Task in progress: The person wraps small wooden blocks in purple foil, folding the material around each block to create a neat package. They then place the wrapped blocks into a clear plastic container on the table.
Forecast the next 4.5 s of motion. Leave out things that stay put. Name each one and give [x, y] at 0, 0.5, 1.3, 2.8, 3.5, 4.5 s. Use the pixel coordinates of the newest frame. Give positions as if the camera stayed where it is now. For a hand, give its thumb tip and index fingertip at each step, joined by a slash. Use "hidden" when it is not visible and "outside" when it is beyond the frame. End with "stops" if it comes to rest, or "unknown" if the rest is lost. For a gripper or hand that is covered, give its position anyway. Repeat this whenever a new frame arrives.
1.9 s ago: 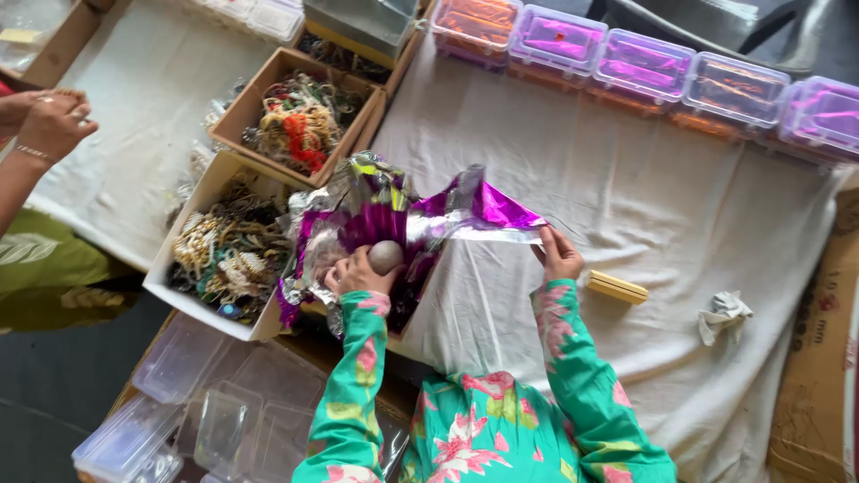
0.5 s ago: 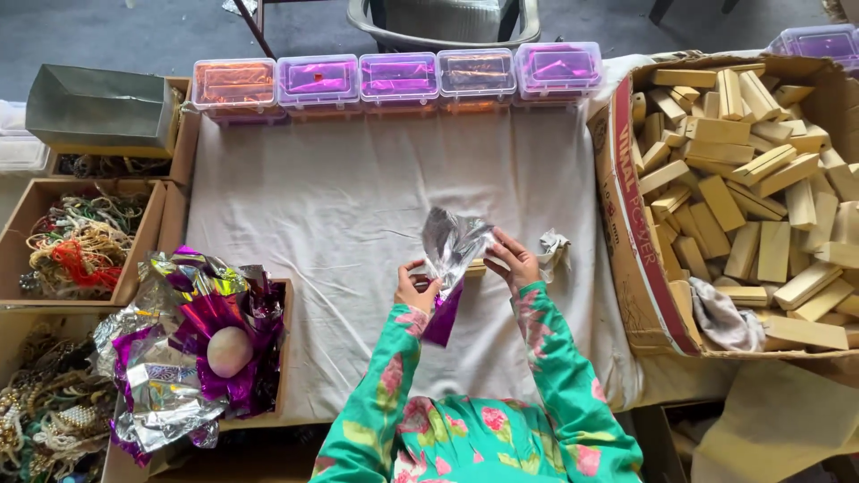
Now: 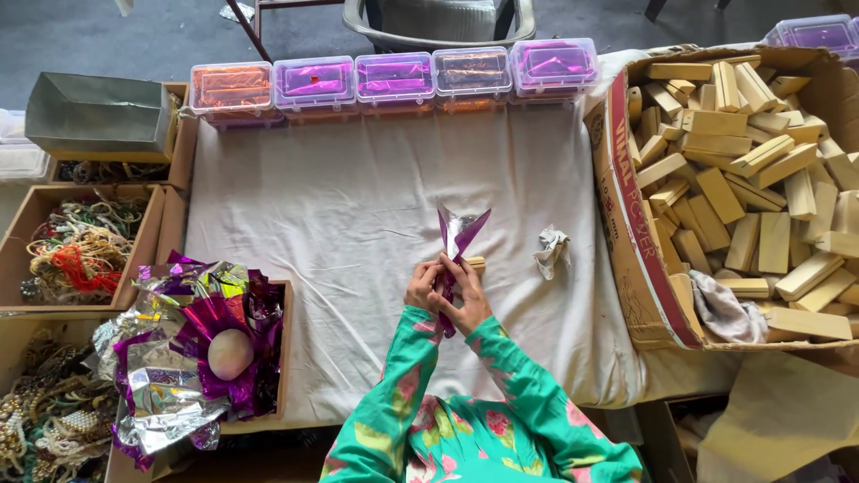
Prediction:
purple and silver foil sheet: [456, 255] [450, 267] [471, 258] [464, 239] [437, 234] [450, 245]
small stack of wooden blocks: [474, 266] hidden hidden hidden [466, 268] [501, 244]
left hand: [442, 276]/[442, 265] [443, 278]/[420, 267] [419, 282]/[417, 271] [462, 286]/[470, 271] [425, 268]/[414, 262] [459, 285]/[455, 267]
right hand: [431, 298]/[445, 256] [471, 280]/[471, 253] [495, 265]/[515, 225] [488, 261]/[494, 225] [469, 281]/[471, 252] [500, 259]/[511, 237]

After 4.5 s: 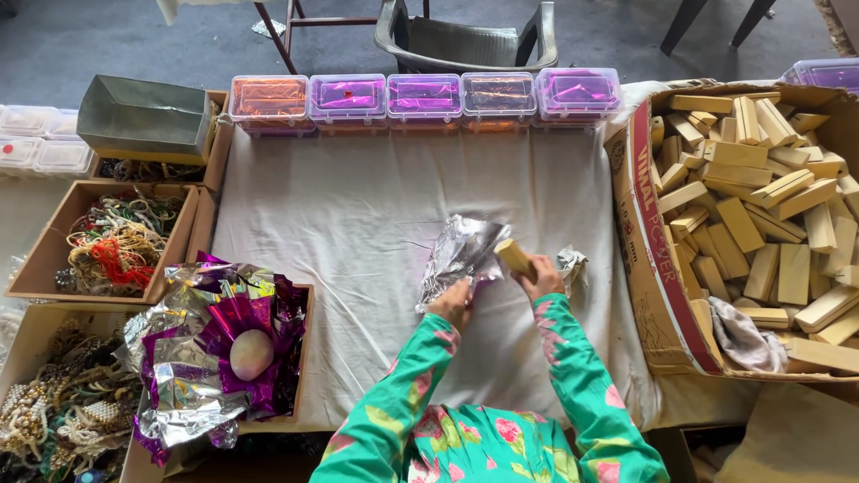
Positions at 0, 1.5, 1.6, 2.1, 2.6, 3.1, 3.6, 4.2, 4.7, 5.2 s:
small stack of wooden blocks: [514, 259] [468, 296] [469, 296] [471, 299] [465, 294] stops
left hand: [470, 298]/[467, 279] [440, 315]/[433, 291] [441, 314]/[432, 290] [452, 311]/[454, 288] [449, 305]/[440, 284] [452, 304]/[446, 277] [449, 305]/[442, 280] stops
right hand: [513, 273]/[524, 253] [480, 306]/[468, 284] [479, 306]/[466, 285] [479, 310]/[469, 284] [475, 306]/[470, 281] stops

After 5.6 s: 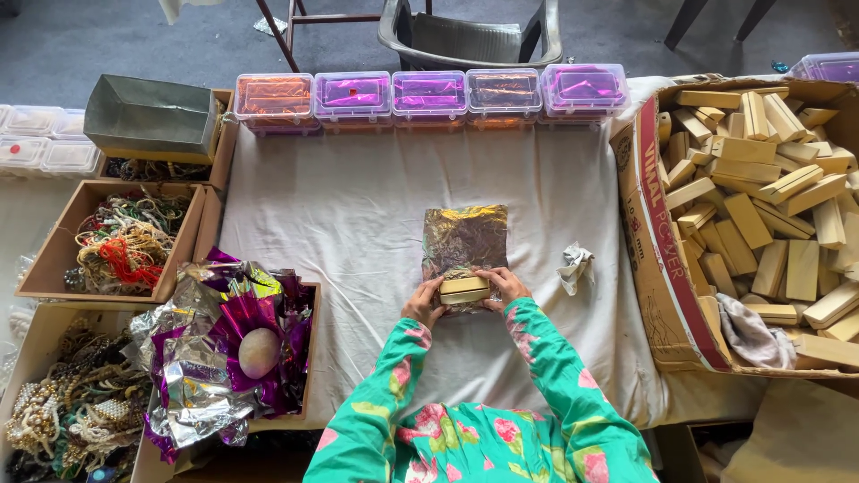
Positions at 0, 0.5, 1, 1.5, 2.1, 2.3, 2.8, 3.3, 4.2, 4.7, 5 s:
purple and silver foil sheet: [466, 246] [466, 249] [467, 250] [466, 250] [467, 247] [461, 252] [457, 254] [459, 270] [461, 259] stops
left hand: [447, 309]/[441, 277] [448, 305]/[443, 276] [446, 311]/[437, 276] [459, 315]/[470, 289] [466, 299]/[464, 282] [465, 298]/[463, 283] [467, 297]/[463, 285] [429, 315]/[427, 292] [459, 293]/[453, 287] stops
right hand: [483, 305]/[476, 271] [484, 304]/[478, 272] [485, 307]/[479, 274] [483, 306]/[481, 276] [481, 303]/[482, 273] [479, 292]/[476, 276] [476, 297]/[473, 281] [474, 299]/[474, 282] [512, 274]/[521, 269] [464, 315]/[465, 293] [469, 316]/[466, 288]

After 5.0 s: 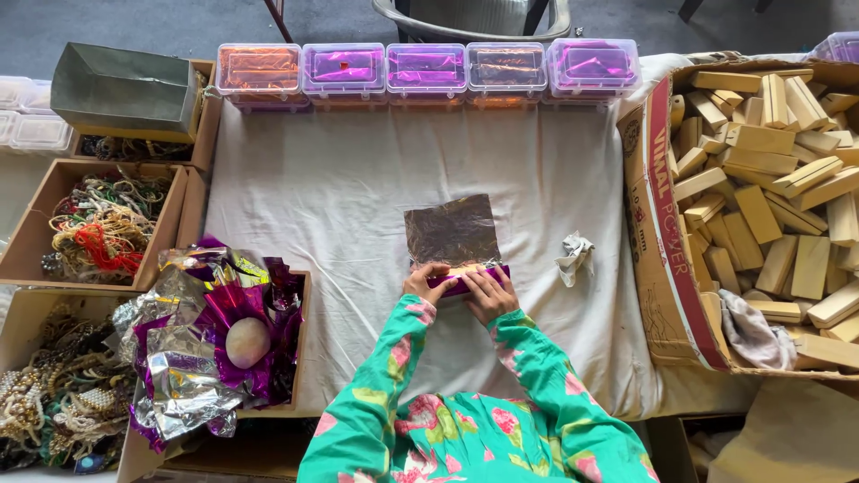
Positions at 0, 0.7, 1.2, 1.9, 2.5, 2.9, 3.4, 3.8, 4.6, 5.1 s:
left hand: [455, 279]/[446, 266] [454, 285]/[454, 267] [443, 284]/[447, 259] [458, 271]/[454, 256] [450, 277]/[450, 248] [450, 279]/[449, 250] [445, 281]/[440, 249] [449, 282]/[422, 245] [449, 278]/[452, 251] [453, 273]/[450, 253]
right hand: [466, 300]/[463, 273] [471, 285]/[464, 262] [474, 277]/[461, 256] [476, 275]/[463, 250] [471, 272]/[461, 244] [469, 272]/[465, 243] [473, 275]/[466, 248] [473, 274]/[465, 248] [473, 280]/[466, 250] [470, 270]/[465, 251]

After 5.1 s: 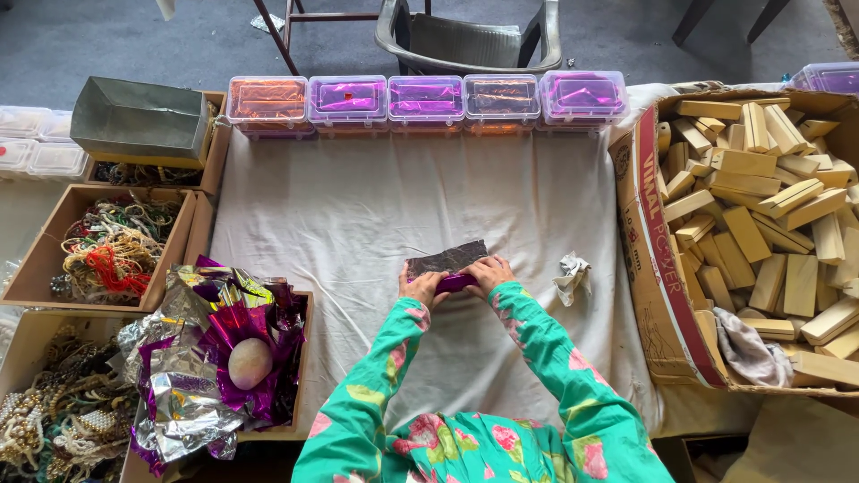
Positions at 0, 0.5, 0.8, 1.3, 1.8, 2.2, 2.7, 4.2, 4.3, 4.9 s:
purple and silver foil sheet: [450, 268] [453, 277] [443, 280] [452, 280] [461, 294] [476, 309] [473, 323] [476, 307] [477, 308] [457, 288]
left hand: [450, 293]/[447, 273] [449, 292]/[434, 264] [432, 291]/[423, 270] [456, 299]/[456, 267] [465, 302]/[457, 289] [466, 304]/[476, 309] [441, 299]/[488, 312] [470, 309]/[470, 300] [477, 325]/[472, 303] [459, 321]/[447, 297]
right hand: [466, 290]/[461, 271] [465, 288]/[464, 266] [464, 285]/[464, 269] [463, 283]/[461, 269] [483, 277]/[509, 255] [490, 283]/[472, 276] [490, 300]/[470, 283] [480, 289]/[479, 282] [479, 287]/[480, 282] [524, 269]/[527, 260]

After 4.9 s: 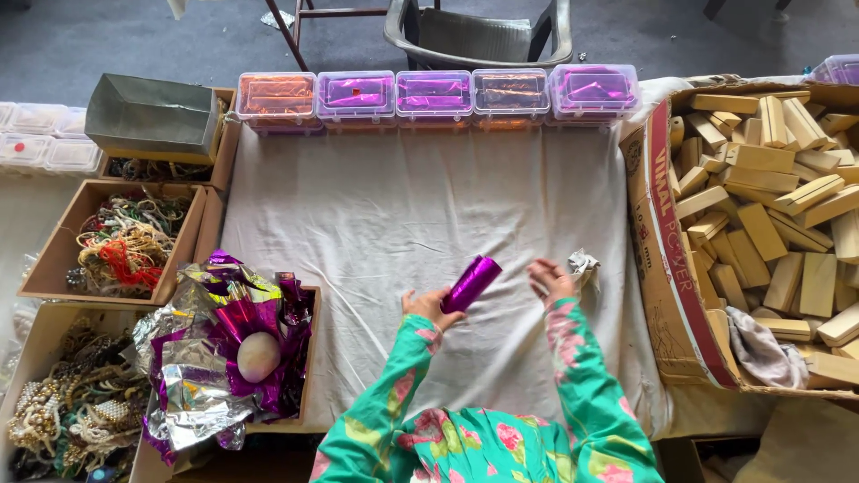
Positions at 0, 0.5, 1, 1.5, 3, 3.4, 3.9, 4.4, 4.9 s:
purple and silver foil sheet: [467, 287] [403, 234] [393, 237] [395, 246] stops
crumpled white rag: [584, 268] [584, 268] [584, 268] [584, 268] [471, 309] stops
pair of wooden blocks: hidden hidden hidden hidden [706, 269] [706, 269] [704, 270] [707, 271] [706, 249]
left hand: [468, 320]/[457, 296] [407, 254]/[390, 236] [391, 244]/[381, 243] [403, 257]/[369, 227] [473, 306]/[473, 303] stops
right hand: [534, 268]/[538, 259] [503, 294]/[500, 287] [504, 295]/[500, 289] [502, 295]/[499, 288] [713, 266]/[724, 267] [699, 294]/[712, 276] [700, 296]/[709, 276] [706, 290]/[707, 256] [684, 270]/[720, 229]

